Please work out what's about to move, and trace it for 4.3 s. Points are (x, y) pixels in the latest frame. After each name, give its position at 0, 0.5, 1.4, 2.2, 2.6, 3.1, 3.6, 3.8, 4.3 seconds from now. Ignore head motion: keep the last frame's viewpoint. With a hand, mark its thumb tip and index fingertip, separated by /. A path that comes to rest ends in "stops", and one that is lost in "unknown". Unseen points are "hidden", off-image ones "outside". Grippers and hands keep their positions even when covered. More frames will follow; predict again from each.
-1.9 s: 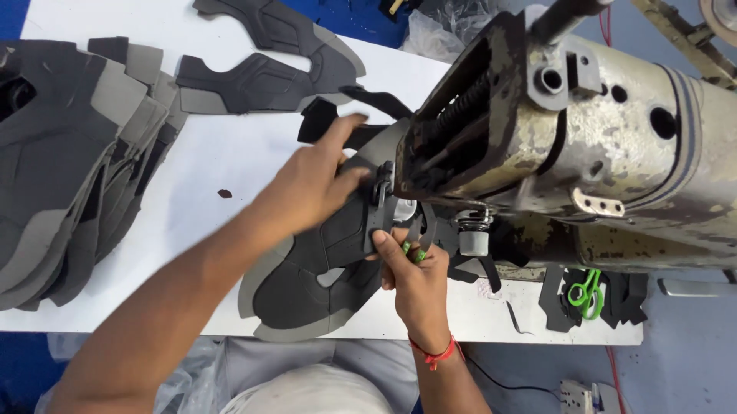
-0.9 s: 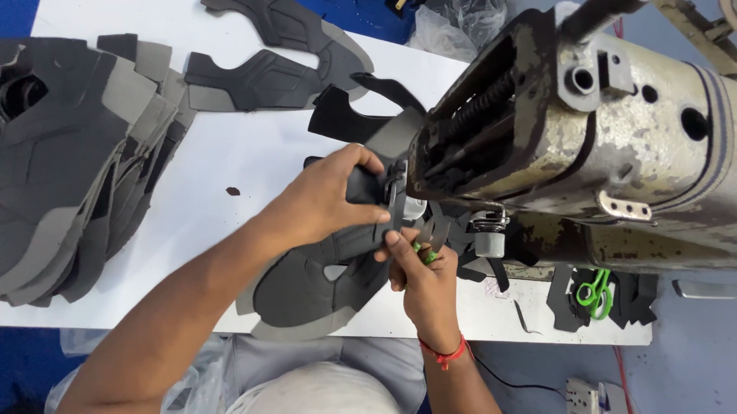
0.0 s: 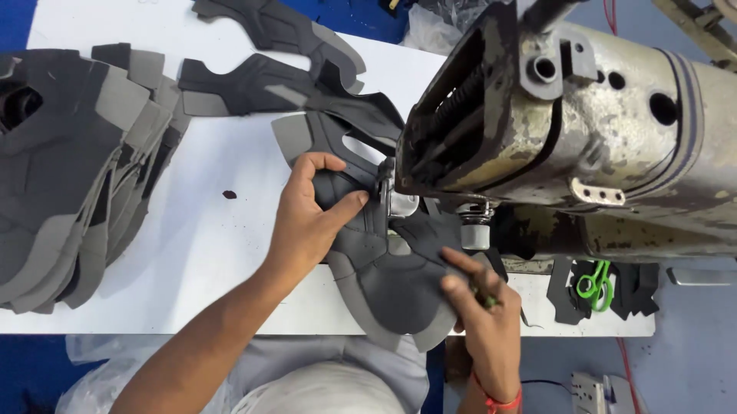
green-handled thread snips: (486, 298) (430, 333) (463, 334) (441, 309) (433, 300) (366, 324) (248, 281) (253, 330) (385, 363)
black and grey shoe upper: (359, 108) (359, 108) (359, 108) (359, 108) (329, 183) (70, 67) outside outside (244, 117)
black and grey shoe upper: (386, 241) (387, 238) (414, 266) (373, 321) stops
left hand: (363, 197)/(343, 172) (365, 191)/(354, 160) (373, 207)/(357, 177) (268, 161)/(288, 181) (302, 176)/(309, 187) (192, 172)/(130, 138) (165, 245)/(86, 215) (77, 287)/outside (315, 207)/(298, 157)
right hand: (450, 274)/(450, 254) (402, 301)/(410, 292) (443, 302)/(449, 286) (372, 306)/(374, 295) (418, 296)/(426, 286) (339, 341)/(368, 299) (214, 286)/(263, 276) (212, 339)/(258, 315) (366, 364)/(373, 356)

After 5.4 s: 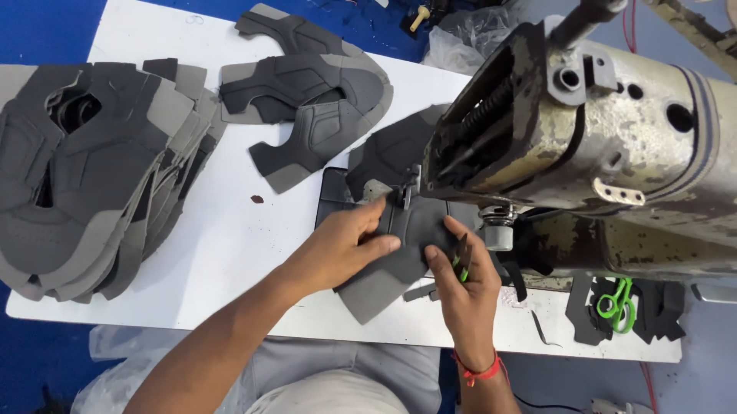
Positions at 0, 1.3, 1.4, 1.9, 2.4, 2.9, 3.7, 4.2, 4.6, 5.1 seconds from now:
green-handled thread snips: (462, 260) (464, 241) (464, 240) (465, 234) (454, 238) (452, 241) (465, 263) (471, 273) (471, 287) (470, 307)
black and grey shoe upper: (409, 219) (404, 207) (403, 207) (399, 202) (407, 212) (391, 194) (385, 168) (386, 184) (381, 168) (381, 168)
left hand: (396, 242)/(394, 202) (394, 240)/(380, 196) (391, 241)/(380, 197) (392, 226)/(386, 178) (383, 188)/(427, 179) (400, 222)/(390, 180) (392, 202)/(396, 159) (392, 221)/(376, 173) (329, 282)/(318, 242) (397, 306)/(396, 285)
right hand: (429, 249)/(444, 220) (427, 251)/(437, 225) (428, 251)/(437, 228) (425, 238)/(440, 223) (415, 230)/(436, 229) (419, 227)/(434, 228) (462, 225)/(459, 229) (455, 266)/(460, 260) (441, 219)/(447, 204) (446, 301)/(439, 290)

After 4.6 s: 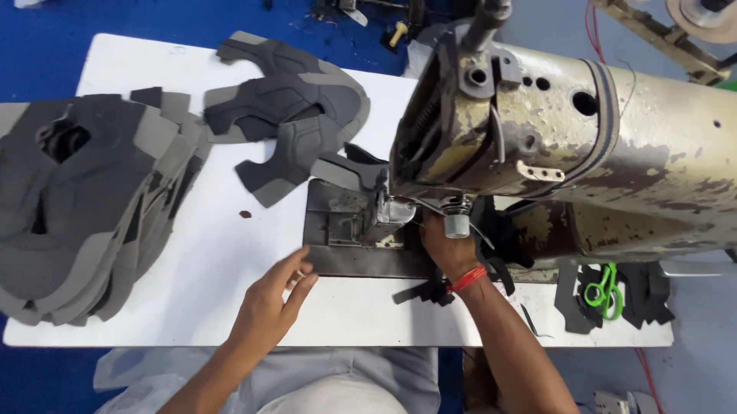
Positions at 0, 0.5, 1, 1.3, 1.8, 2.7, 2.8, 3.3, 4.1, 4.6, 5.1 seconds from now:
green-handled thread snips: (452, 280) (450, 297) (406, 321) (407, 323) (432, 332) (429, 341) (449, 339) (519, 397) (399, 320) (424, 311) (407, 311)
black and grey shoe upper: (55, 195) (55, 195) (55, 195) (55, 195) (71, 187) (371, 291) (379, 296) (390, 299) (364, 294) stops
black Y-shaped trim piece: hidden (407, 296) (369, 324) (349, 350) (375, 318) (433, 317) (441, 317) (489, 316) (369, 286) (369, 286) (349, 282)
left hand: (312, 279)/(300, 242) (378, 299)/(378, 279) (361, 331)/(355, 323) (328, 358)/(336, 345) (54, 210)/(4, 211) (286, 314)/(292, 285) (309, 311)/(315, 283) (347, 294)/(342, 262) (355, 312)/(346, 278) (336, 297)/(336, 282) (331, 288)/(330, 282)
right hand: (423, 219)/(427, 204) (426, 293)/(420, 283) (372, 325)/(380, 287) (376, 325)/(380, 315) (412, 329)/(401, 319) (404, 329)/(409, 336) (418, 328)/(422, 342) (495, 363)/(520, 338) (377, 308)/(377, 290) (400, 298)/(395, 286) (384, 309)/(376, 294)

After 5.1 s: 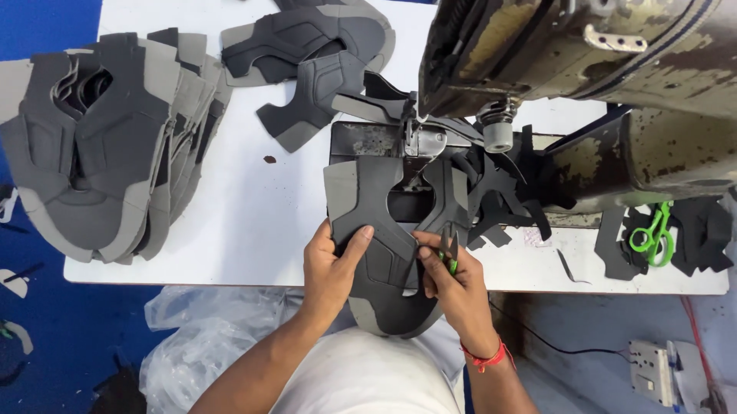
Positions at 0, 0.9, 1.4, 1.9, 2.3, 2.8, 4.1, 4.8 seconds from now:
green-handled thread snips: (449, 253) (441, 260) (522, 255) (485, 256) (480, 255) (450, 266) (468, 287) (457, 261)
black and grey shoe upper: (401, 244) (398, 245) (406, 250) (401, 250) (400, 250) (409, 252) (412, 250) (411, 216)
black Y-shaped trim piece: (386, 224) (382, 225) hidden hidden hidden (392, 229) (414, 234) (408, 210)
left hand: (368, 230)/(365, 225) (366, 231)/(365, 218) (363, 237)/(356, 224) (363, 239)/(356, 224) (363, 243)/(356, 228) (390, 260)/(384, 241) (397, 219)/(398, 202) (394, 190)/(390, 176)
right hand: (424, 251)/(415, 237) (407, 259)/(409, 242) (502, 243)/(485, 234) (457, 245)/(449, 235) (458, 242)/(442, 238) (414, 267)/(416, 255) (431, 279)/(438, 267) (423, 253)/(430, 242)

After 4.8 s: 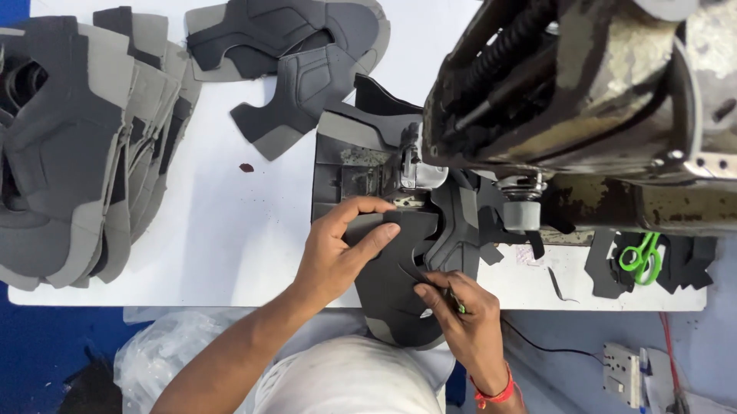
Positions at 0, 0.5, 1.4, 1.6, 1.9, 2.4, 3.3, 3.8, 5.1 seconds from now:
green-handled thread snips: (456, 302) (472, 290) (484, 258) (484, 250) (485, 225) (475, 206) (474, 209) (472, 218) (523, 290)
black and grey shoe upper: (411, 265) (410, 247) (418, 243) (416, 240) (417, 225) (401, 212) (362, 237) (372, 229) (437, 217)
black Y-shaped trim piece: (407, 246) (417, 227) (421, 205) (420, 202) (421, 186) (422, 176) (412, 190) (421, 186) hidden
left hand: (393, 230)/(389, 211) (405, 194)/(399, 181) (402, 212)/(375, 154) (397, 216)/(386, 177) (396, 190)/(381, 149) (397, 150)/(396, 100) (410, 187)/(387, 147) (414, 188)/(398, 143) (406, 157)/(378, 116)
right hand: (420, 290)/(428, 277) (431, 279)/(437, 267) (443, 255)/(444, 248) (443, 246)/(443, 241) (442, 221)/(441, 220) (433, 202)/(434, 212) (435, 202)/(433, 197) (429, 209)/(441, 189) (480, 260)/(557, 217)

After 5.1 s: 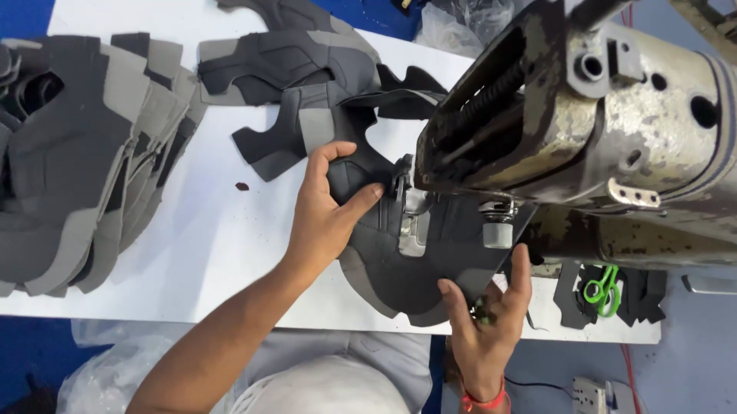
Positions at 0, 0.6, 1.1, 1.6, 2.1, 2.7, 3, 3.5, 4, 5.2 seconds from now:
green-handled thread snips: (481, 312) (482, 299) (494, 281) (410, 273) (275, 259) (278, 278) (314, 360) (454, 273) (456, 254) (454, 233)
black and grey shoe upper: (405, 95) (405, 95) (396, 85) (193, 75) (168, 83) (214, 74) (258, 70) (276, 84) stops
black and grey shoe upper: (403, 241) (403, 230) (393, 236) (350, 312) (350, 312) (350, 312) (350, 312) (385, 235) (381, 224) (381, 206)
left hand: (380, 188)/(355, 151) (321, 117)/(257, 66) (386, 71)/(373, 123) (209, 125)/(137, 82) (218, 187)/(135, 148) (227, 199)/(108, 144) (275, 118)/(220, 44) (383, 262)/(374, 202) (381, 246)/(366, 192) (391, 218)/(367, 170)
right hand: (445, 283)/(510, 246) (444, 275)/(462, 257) (456, 260)/(467, 250) (533, 284)/(531, 248) (243, 261)/(286, 241) (237, 276)/(280, 260) (284, 371)/(294, 323) (424, 261)/(440, 225) (421, 245)/(431, 215) (420, 227)/(420, 213)

